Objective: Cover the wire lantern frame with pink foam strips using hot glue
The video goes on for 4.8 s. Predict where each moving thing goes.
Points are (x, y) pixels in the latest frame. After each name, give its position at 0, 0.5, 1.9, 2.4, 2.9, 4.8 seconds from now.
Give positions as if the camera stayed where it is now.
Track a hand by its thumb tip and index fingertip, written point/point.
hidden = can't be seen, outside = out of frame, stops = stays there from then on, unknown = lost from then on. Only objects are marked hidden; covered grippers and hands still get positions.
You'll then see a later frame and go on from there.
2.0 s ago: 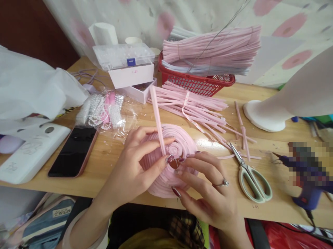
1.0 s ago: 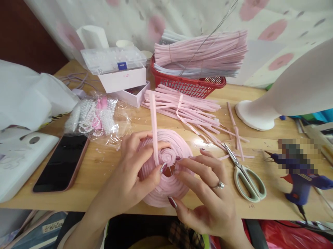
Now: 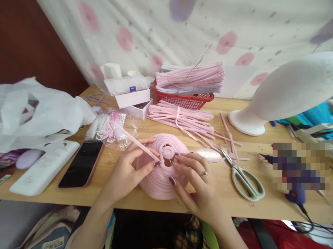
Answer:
single pink foam strip: (142, 147) (141, 146) (107, 186) (117, 180) (123, 177) (124, 178)
blue hot glue gun: (292, 173) (292, 173) (294, 168) (270, 161) (241, 153) hidden
left hand: (157, 160)/(157, 158) (155, 159)/(159, 159) (130, 165)/(130, 165) (129, 170)/(127, 172) (132, 171)/(130, 173) (134, 171)/(133, 172)
right hand: (176, 177)/(172, 167) (175, 181)/(170, 171) (273, 164)/(285, 178) unknown

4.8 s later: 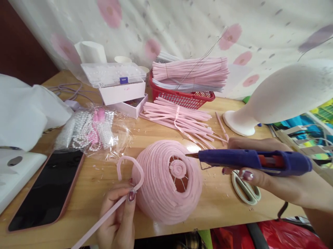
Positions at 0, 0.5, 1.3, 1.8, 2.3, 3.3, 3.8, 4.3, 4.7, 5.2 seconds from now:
single pink foam strip: (117, 205) (114, 211) outside outside outside (215, 234) (198, 235) (201, 223) (209, 234) outside
left hand: (131, 193)/(128, 193) (129, 197)/(126, 198) outside outside (160, 189)/(171, 186) (164, 148)/(169, 145) (168, 156)/(173, 149) (168, 154)/(175, 153) (167, 153)/(176, 154) (168, 156)/(177, 156)

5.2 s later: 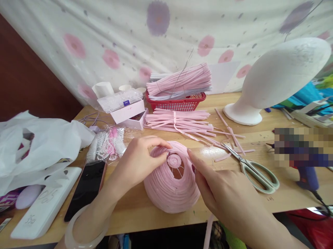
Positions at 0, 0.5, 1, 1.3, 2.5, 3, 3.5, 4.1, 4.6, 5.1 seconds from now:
pink-wrapped wire lantern frame: (172, 177) (171, 176) (169, 175) (171, 174) (180, 161) (180, 160) (181, 160) (180, 161) (178, 164) (174, 173)
single pink foam strip: (210, 220) (213, 225) (206, 225) (199, 228) hidden hidden hidden hidden (204, 200) (200, 215)
left hand: (165, 152)/(172, 150) (164, 152)/(171, 150) (164, 151)/(170, 150) (160, 154)/(168, 151) (171, 167)/(172, 153) (177, 166)/(172, 153) (175, 162)/(171, 150) (172, 160)/(169, 150) (173, 157)/(182, 150) (160, 157)/(170, 152)
right hand: (204, 172)/(188, 151) (203, 173)/(184, 157) (192, 177)/(179, 162) (193, 185)/(180, 160) (189, 186)/(189, 154) (189, 185)/(188, 153) (189, 185)/(186, 154) (189, 186)/(185, 154) (198, 170)/(192, 156) (197, 178)/(181, 158)

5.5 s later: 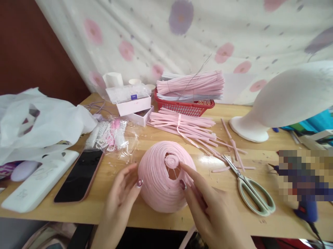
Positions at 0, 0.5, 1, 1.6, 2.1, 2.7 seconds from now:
single pink foam strip: (190, 232) (162, 216) (163, 213) (162, 208) (162, 205) (159, 208)
left hand: (138, 176)/(136, 165) (164, 151)/(170, 152) (167, 148)/(173, 148) (168, 148)/(173, 147) (167, 148)/(171, 146) (130, 178)/(129, 167)
right hand: (186, 185)/(178, 166) (186, 176)/(178, 163) (185, 172)/(176, 161) stops

